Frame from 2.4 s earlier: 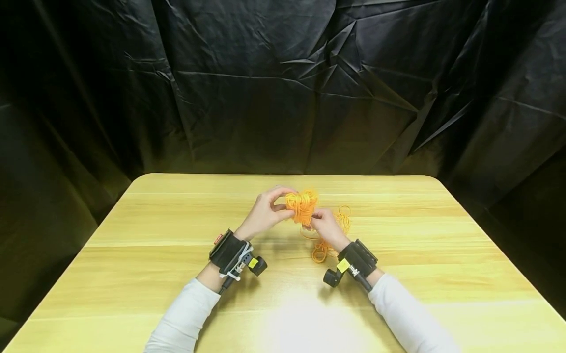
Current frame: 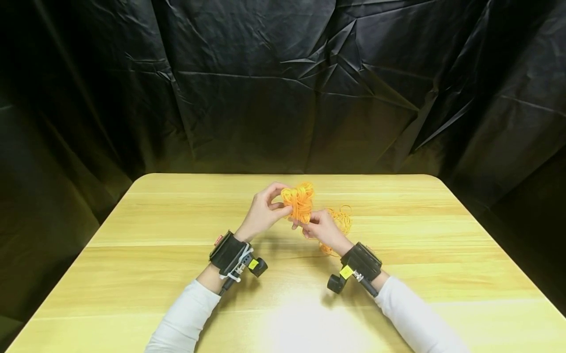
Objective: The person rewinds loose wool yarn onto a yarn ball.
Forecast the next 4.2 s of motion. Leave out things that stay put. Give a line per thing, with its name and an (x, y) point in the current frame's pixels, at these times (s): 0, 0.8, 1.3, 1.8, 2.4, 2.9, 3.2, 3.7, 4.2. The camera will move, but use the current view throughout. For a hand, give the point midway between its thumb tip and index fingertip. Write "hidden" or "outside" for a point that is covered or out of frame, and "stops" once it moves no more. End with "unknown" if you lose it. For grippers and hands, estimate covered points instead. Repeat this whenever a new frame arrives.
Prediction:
orange yarn ball: (299, 202) (297, 204) (304, 211) (305, 209) (299, 202) (296, 201) (297, 209) (305, 216) (300, 205)
left hand: (286, 199) (286, 203) (292, 208) (291, 204) (283, 197) (284, 201) (286, 203) (293, 211) (286, 202)
right hand: (289, 225) (296, 207) (299, 182) (301, 212) (288, 228) (290, 222) (295, 198) (298, 191) (291, 225)

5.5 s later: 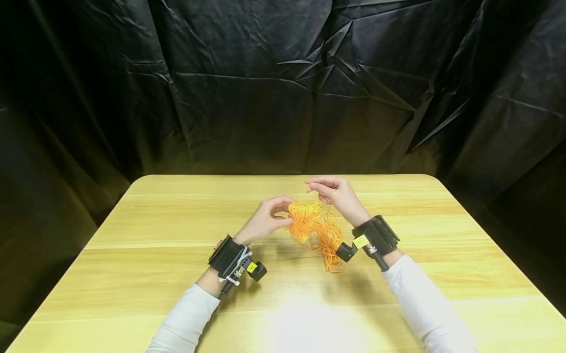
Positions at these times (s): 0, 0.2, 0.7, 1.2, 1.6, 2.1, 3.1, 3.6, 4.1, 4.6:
orange yarn ball: (304, 220) (301, 213) (292, 200) (288, 198) (293, 208) (300, 216) (284, 195) (289, 208) (301, 226) (295, 210)
left hand: (290, 213) (288, 208) (279, 197) (276, 198) (281, 202) (287, 212) (271, 197) (279, 206) (290, 220) (282, 208)
right hand: (302, 185) (304, 194) (288, 225) (288, 222) (293, 200) (297, 189) (285, 228) (294, 203) (299, 192) (295, 225)

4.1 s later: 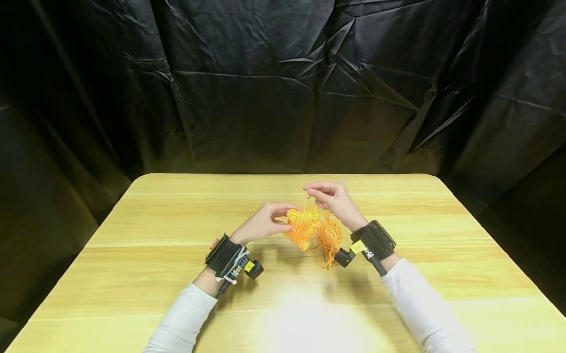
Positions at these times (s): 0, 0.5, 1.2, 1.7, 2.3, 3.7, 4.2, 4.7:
orange yarn ball: (302, 226) (296, 209) (286, 202) (297, 216) (300, 216) (291, 208) (297, 225) (299, 226)
left hand: (291, 220) (284, 207) (275, 202) (287, 212) (288, 213) (280, 208) (288, 217) (287, 218)
right hand: (300, 191) (296, 224) (288, 223) (299, 196) (300, 212) (290, 219) (289, 206) (290, 205)

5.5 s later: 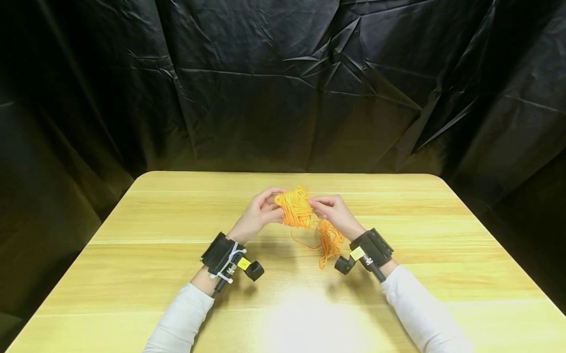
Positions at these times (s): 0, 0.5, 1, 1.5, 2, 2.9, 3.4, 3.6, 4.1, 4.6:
orange yarn ball: (294, 207) (293, 203) (292, 198) (293, 201) (294, 208) (297, 217) (289, 201) (289, 199) (292, 199) (304, 220)
left hand: (282, 203) (278, 203) (278, 200) (280, 197) (285, 200) (285, 213) (277, 197) (275, 195) (277, 195) (290, 213)
right hand: (302, 205) (301, 199) (290, 208) (286, 218) (295, 228) (294, 203) (293, 210) (292, 213) (284, 232) (304, 222)

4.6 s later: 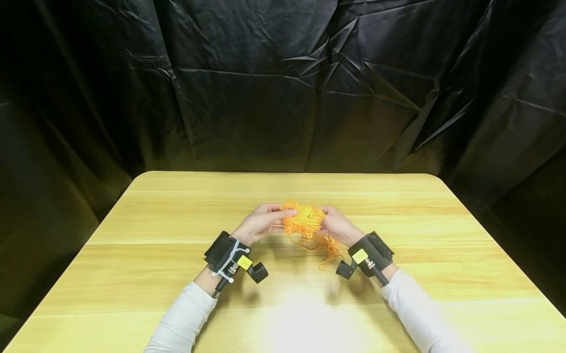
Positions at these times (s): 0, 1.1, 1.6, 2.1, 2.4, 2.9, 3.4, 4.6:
orange yarn ball: (302, 220) (286, 199) (292, 199) (301, 219) (303, 227) (298, 223) (289, 194) (302, 207)
left hand: (289, 213) (276, 197) (281, 195) (290, 213) (290, 221) (288, 215) (277, 191) (290, 202)
right hand: (302, 222) (292, 213) (289, 230) (306, 229) (301, 215) (293, 209) (291, 212) (301, 224)

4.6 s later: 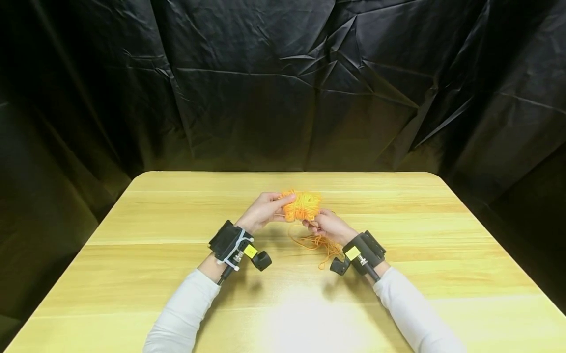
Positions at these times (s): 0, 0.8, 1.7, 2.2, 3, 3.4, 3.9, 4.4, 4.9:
orange yarn ball: (301, 206) (300, 213) (289, 188) (296, 197) (300, 217) (292, 208) (286, 192) (271, 182) (276, 181)
loose orange yarn: (324, 244) (326, 238) (319, 243) (319, 242) (324, 235) (321, 233) (312, 239) (322, 238) (339, 246)
left hand: (289, 201) (287, 208) (274, 185) (281, 190) (287, 210) (280, 201) (269, 188) (255, 180) (260, 178)
right hand: (300, 223) (299, 198) (283, 219) (290, 226) (296, 204) (293, 200) (283, 220) (311, 213) (318, 218)

